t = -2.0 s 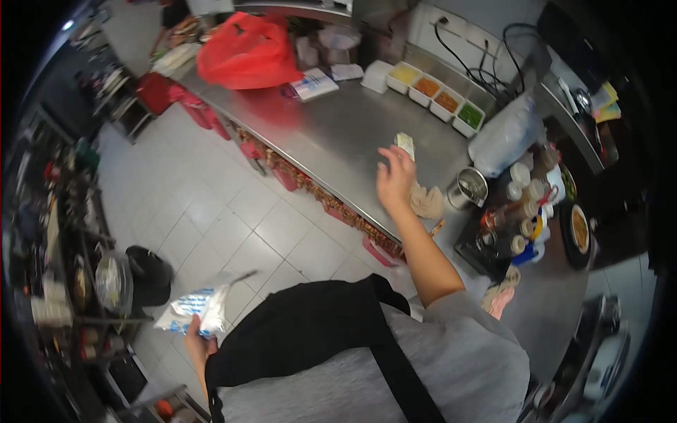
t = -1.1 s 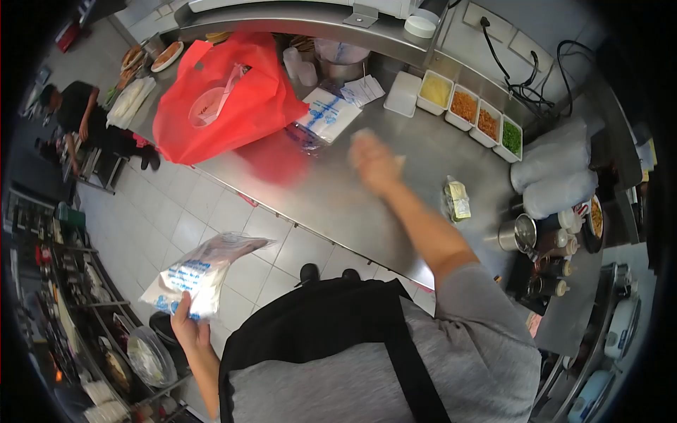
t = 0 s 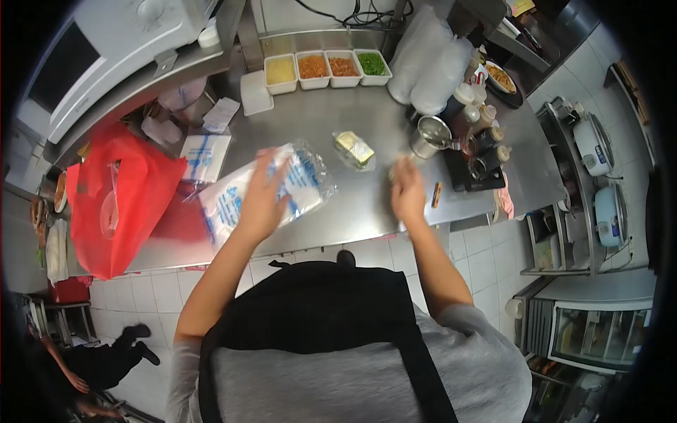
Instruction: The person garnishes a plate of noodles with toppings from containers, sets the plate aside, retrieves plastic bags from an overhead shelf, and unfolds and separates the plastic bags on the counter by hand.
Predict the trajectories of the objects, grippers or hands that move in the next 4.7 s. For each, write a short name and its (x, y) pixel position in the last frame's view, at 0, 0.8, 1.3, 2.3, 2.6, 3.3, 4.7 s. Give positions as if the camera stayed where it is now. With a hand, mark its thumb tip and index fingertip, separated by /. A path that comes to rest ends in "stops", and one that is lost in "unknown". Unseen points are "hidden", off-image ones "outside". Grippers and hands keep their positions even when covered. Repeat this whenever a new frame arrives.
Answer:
beige wiping cloth: (403, 169) (367, 102) (378, 180) (478, 61) (478, 61) (460, 122) (415, 182)
stack of blue-striped plastic bags: (262, 195) (326, 145) stops
clear wrapper with blue print: (270, 192) (346, 129) stops
small wrapped yellow packet: (354, 148) (280, 119) (275, 122) (266, 128) stops
container covered in layered plastic bags: (416, 55) (416, 55) (420, 50) (421, 63) (422, 64) (370, 123) (350, 130)
left hand: (286, 196)/(291, 157) (271, 131)/(279, 108) (422, 48)/(415, 17) (440, 39)/(442, 27) (429, 50)/(433, 38) (348, 145)/(329, 91) (286, 230)/(282, 232)
right hand: (399, 181)/(397, 162) (349, 111)/(362, 93) (379, 196)/(375, 176) (454, 62)/(462, 48) (453, 61)/(461, 48) (450, 111)/(458, 69) (339, 218)/(332, 214)

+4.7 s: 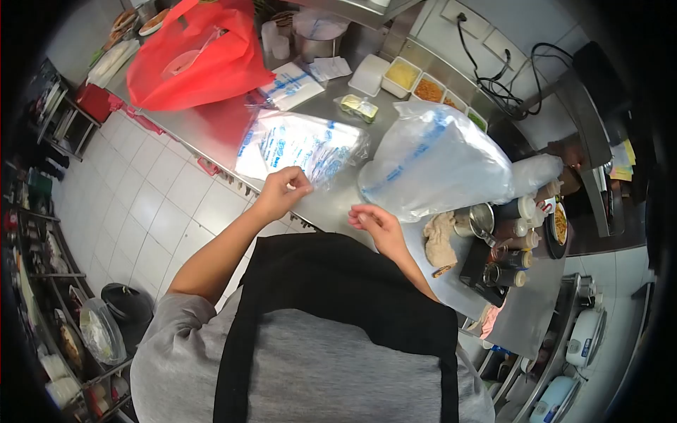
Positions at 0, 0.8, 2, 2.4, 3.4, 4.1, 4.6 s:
stack of blue-striped plastic bags: (296, 147) (296, 166) (389, 257) (408, 230) (305, 185) (307, 177) (368, 198)
clear wrapper with blue print: (303, 148) (297, 167) (317, 165) (316, 169) (327, 152) (365, 176) (369, 195)
container covered in layered plastic bags: (439, 164) (439, 164) (439, 164) (439, 164) (439, 168) (416, 104) (416, 104)
left hand: (310, 192)/(305, 190) (334, 194)/(330, 189) (251, 130)/(251, 131) (256, 139)/(258, 125) (265, 146)/(271, 134) (269, 150)/(258, 135) (329, 181)/(325, 152)
right hand: (360, 218)/(357, 210) (349, 209)/(344, 204) (417, 306)/(424, 287) (424, 305)/(442, 278) (393, 201)/(426, 195) (330, 197)/(353, 193) (403, 217)/(415, 208)

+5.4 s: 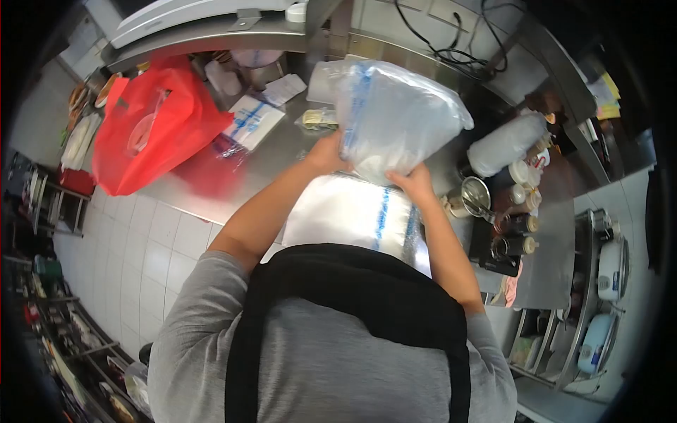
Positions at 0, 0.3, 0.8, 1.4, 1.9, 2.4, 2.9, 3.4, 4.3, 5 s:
single clear plastic bag: hidden hidden hidden hidden hidden (351, 248) (332, 253) (351, 284) (250, 248) (258, 207)
left hand: (350, 169)/(349, 137) (319, 223)/(315, 187) (318, 229)/(309, 196) (315, 230)/(310, 199) (316, 233)/(308, 196) (338, 268)/(348, 259) (281, 246)/(281, 235) (274, 277)/(272, 274) (102, 203)/(138, 232) (192, 158)/(190, 156)
right hand: (389, 174)/(405, 152) (407, 230)/(427, 206) (429, 218)/(439, 200) (438, 212)/(448, 200) (373, 238)/(374, 221) (360, 267)/(361, 229) (409, 251)/(407, 233) (454, 269)/(452, 258) (406, 215)/(404, 219) (374, 203)/(372, 190)

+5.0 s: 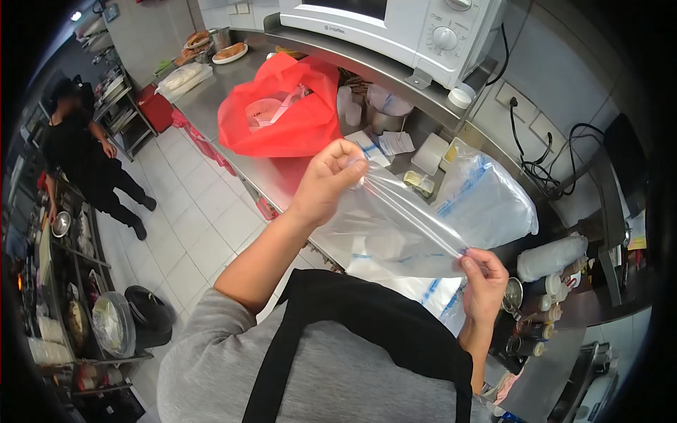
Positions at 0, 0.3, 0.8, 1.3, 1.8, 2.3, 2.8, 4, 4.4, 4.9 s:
single clear plastic bag: (391, 227) (430, 252) (431, 275) (479, 277) (427, 245) (387, 241) (411, 280) (348, 279) (332, 265) (378, 269)
left hand: (366, 164)/(362, 161) (394, 243)/(401, 213) (398, 224)/(393, 242) (431, 249)/(427, 248) (424, 207)/(423, 204) (416, 193)/(417, 189) (435, 246)/(455, 204) (306, 284)/(340, 280) (277, 258)/(286, 246) (321, 244)/(332, 233)
right hand: (464, 261)/(466, 252) (504, 267)/(511, 263) (532, 301)/(497, 308) (561, 259)/(549, 252) (457, 250)/(458, 246) (501, 258)/(500, 255) (450, 244)/(468, 237) (365, 280)/(361, 224) (431, 259)/(435, 253) (459, 259)/(468, 246)

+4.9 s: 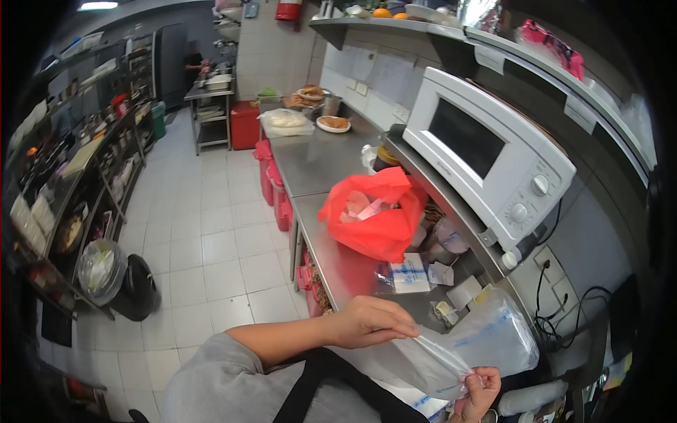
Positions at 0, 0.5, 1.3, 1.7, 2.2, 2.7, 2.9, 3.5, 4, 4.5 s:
beige wiping cloth: (460, 416) (460, 416) (460, 416) (460, 416) (460, 416) (457, 415) (462, 402) hidden hidden hidden
single clear plastic bag: (418, 365) (414, 354) (393, 360) (382, 364) (420, 354) (446, 371) (450, 369) (451, 375) (451, 397) (483, 398)
left hand: (401, 336)/(415, 332) (404, 328)/(422, 303) (364, 328)/(370, 317) (364, 335)/(373, 324) (386, 302)/(388, 301) (426, 317)/(429, 316) (426, 321)/(430, 320) (470, 385)/(488, 374) (486, 392)/(495, 383) (483, 398)/(490, 388)
right hand: (468, 376)/(477, 368) (479, 369)/(479, 376) (471, 349)/(476, 347) (454, 358)/(461, 354) (446, 367)/(443, 368) (456, 415)/(466, 412) (460, 399)/(479, 396) (475, 379)/(483, 382) (521, 382)/(520, 388) (520, 378)/(521, 386)

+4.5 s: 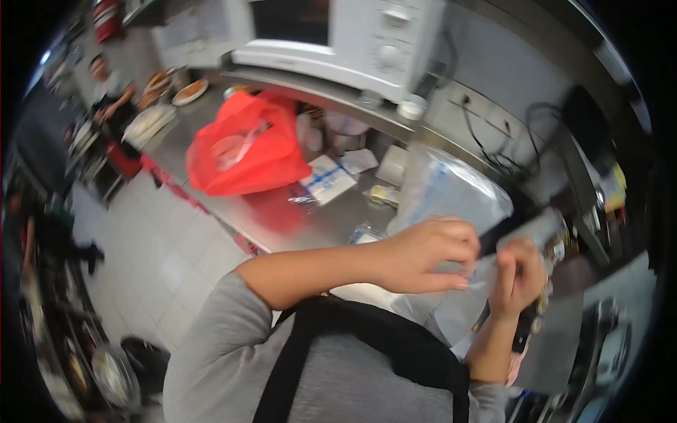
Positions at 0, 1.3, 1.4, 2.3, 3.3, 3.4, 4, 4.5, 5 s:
single clear plastic bag: (450, 307) (450, 206) (452, 205) (462, 207) stops
single clear plastic bag: hidden hidden hidden hidden hidden hidden (404, 287) (413, 292) (424, 304)
left hand: (459, 292)/(462, 276) (409, 215)/(409, 209) (415, 217)/(411, 211) (369, 259)/(380, 243) (363, 268)/(352, 248) (363, 268)/(355, 250) (386, 268)/(391, 259) (389, 268)/(405, 238) (425, 294)/(428, 288)
right hand: (495, 249)/(504, 256) (448, 247)/(449, 238) (449, 248)/(449, 240) (415, 297)/(422, 283) (422, 303)/(434, 284) (418, 303)/(425, 286) (436, 309)/(447, 302) (447, 300)/(457, 289) (455, 307)/(457, 303)

